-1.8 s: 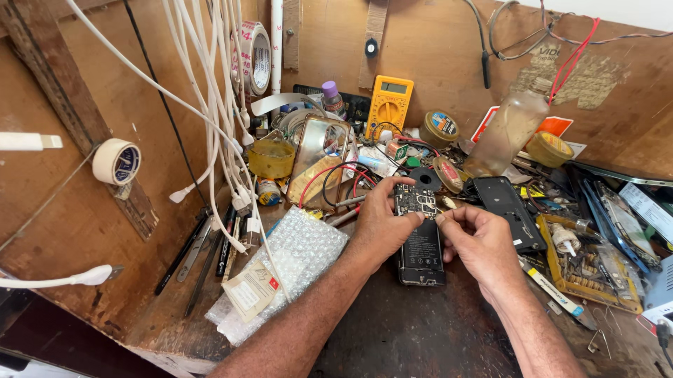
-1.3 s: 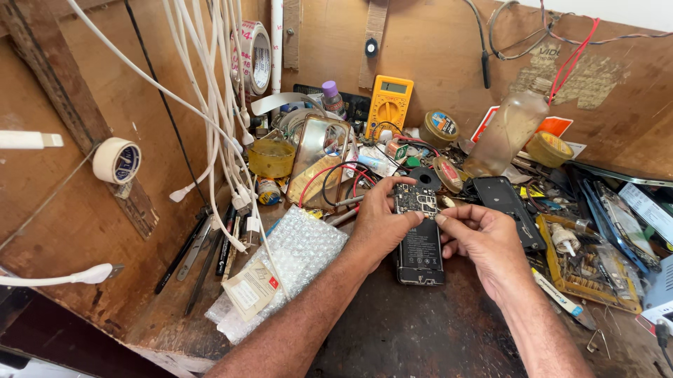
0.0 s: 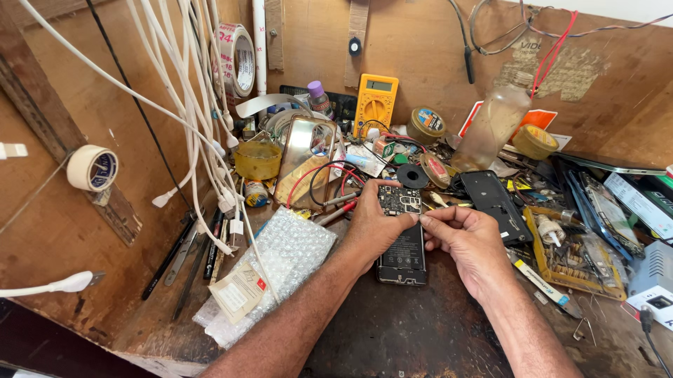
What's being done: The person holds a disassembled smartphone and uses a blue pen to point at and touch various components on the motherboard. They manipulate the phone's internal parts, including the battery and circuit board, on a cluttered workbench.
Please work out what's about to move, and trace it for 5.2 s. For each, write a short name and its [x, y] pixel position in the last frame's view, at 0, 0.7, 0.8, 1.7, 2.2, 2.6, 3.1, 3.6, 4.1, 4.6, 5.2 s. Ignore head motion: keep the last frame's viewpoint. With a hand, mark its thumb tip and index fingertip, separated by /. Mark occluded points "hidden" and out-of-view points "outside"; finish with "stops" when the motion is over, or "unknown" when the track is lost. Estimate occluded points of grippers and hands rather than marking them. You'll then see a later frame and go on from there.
blue pen-like screwdriver: hidden hidden hidden hidden hidden hidden [491, 266] [489, 261] [492, 220] [483, 213] [438, 220]
right hand: [427, 220]/[427, 218] [429, 218]/[427, 218] [428, 218]/[426, 217] [425, 217]/[424, 219] [424, 218]/[424, 219] [425, 218]/[424, 219] [484, 213]/[481, 210] [490, 259]/[501, 256] [467, 229]/[471, 224] [477, 204]/[472, 212] [425, 220]/[425, 229]

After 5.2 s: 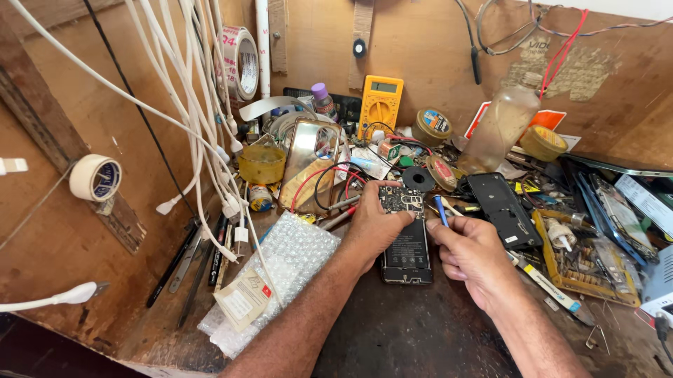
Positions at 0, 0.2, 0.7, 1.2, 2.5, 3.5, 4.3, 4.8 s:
blue pen-like screwdriver: [446, 225] [443, 223] [461, 214] [453, 222] [453, 219] [459, 217] [473, 211] [482, 218]
right hand: [433, 225]/[432, 234] [430, 223]/[430, 233] [449, 214]/[446, 219] [433, 221]/[435, 228] [431, 222]/[439, 218] [438, 214]/[440, 218] [449, 220]/[450, 214] [451, 214]/[448, 207]

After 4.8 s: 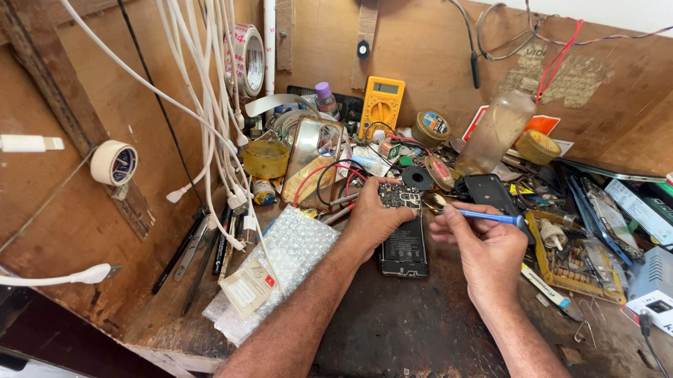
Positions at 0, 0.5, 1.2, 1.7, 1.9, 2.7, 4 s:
blue pen-like screwdriver: [480, 215] [463, 227] [461, 226] [458, 229] [459, 231] [459, 251] [463, 225]
right hand: [450, 212]/[447, 205] [431, 216]/[427, 217] [428, 218]/[426, 218] [427, 221]/[425, 222] [428, 227]/[426, 228] [427, 247]/[428, 248] [441, 211]/[438, 208]

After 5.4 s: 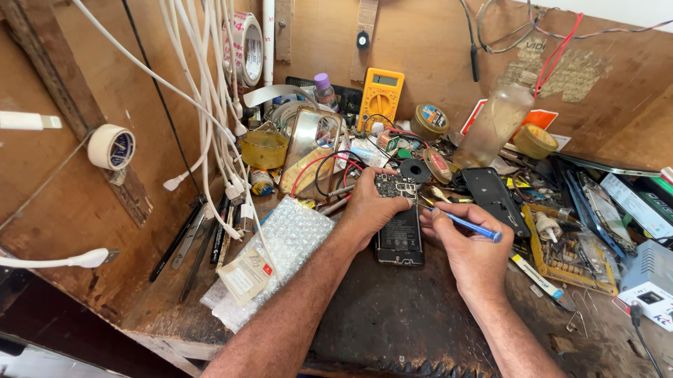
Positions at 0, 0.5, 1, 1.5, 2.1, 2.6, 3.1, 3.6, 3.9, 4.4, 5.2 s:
right hand: [439, 213]/[434, 206] [437, 214]/[433, 207] [433, 214]/[432, 209] [434, 213]/[432, 207] [432, 215]/[431, 210] [431, 219]/[430, 214] [442, 212]/[437, 207] [441, 212]/[436, 207] [438, 213]/[433, 207] [439, 212]/[435, 207] [450, 204]/[447, 202]

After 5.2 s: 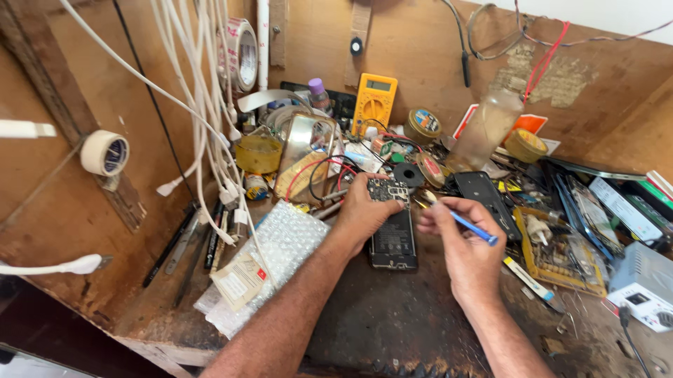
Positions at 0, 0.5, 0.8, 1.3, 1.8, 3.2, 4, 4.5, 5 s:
blue pen-like screwdriver: [461, 219] [434, 196] [433, 197] [427, 196] [430, 197] [431, 194] [434, 199] [437, 201] [461, 205]
right hand: [441, 207]/[438, 206] [415, 202]/[415, 205] [412, 203]/[412, 206] [409, 200]/[408, 208] [411, 199]/[409, 208] [408, 202]/[412, 205] [409, 205]/[412, 207] [411, 206]/[414, 208] [466, 184]/[443, 196]

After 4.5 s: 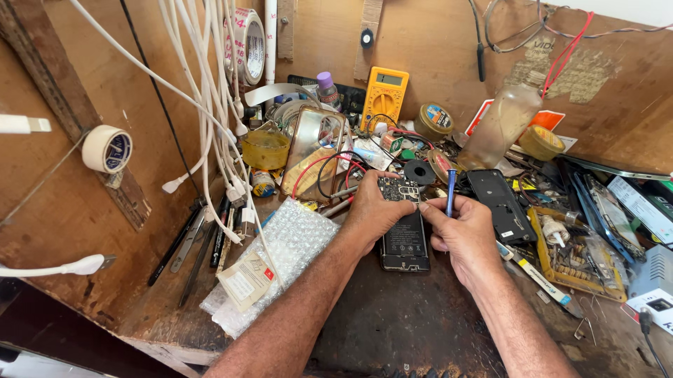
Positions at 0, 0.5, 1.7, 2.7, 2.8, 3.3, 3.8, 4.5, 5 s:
blue pen-like screwdriver: [450, 202] [476, 207] [449, 202] [448, 205] [448, 204] [478, 201] [469, 205] stops
right hand: [423, 206]/[426, 208] [482, 184]/[457, 196] [424, 207]/[424, 209] [424, 210]/[426, 213] [425, 208]/[426, 210] [485, 187]/[462, 193] [448, 200]/[446, 196] [446, 203]/[446, 201] [447, 204]/[446, 202]

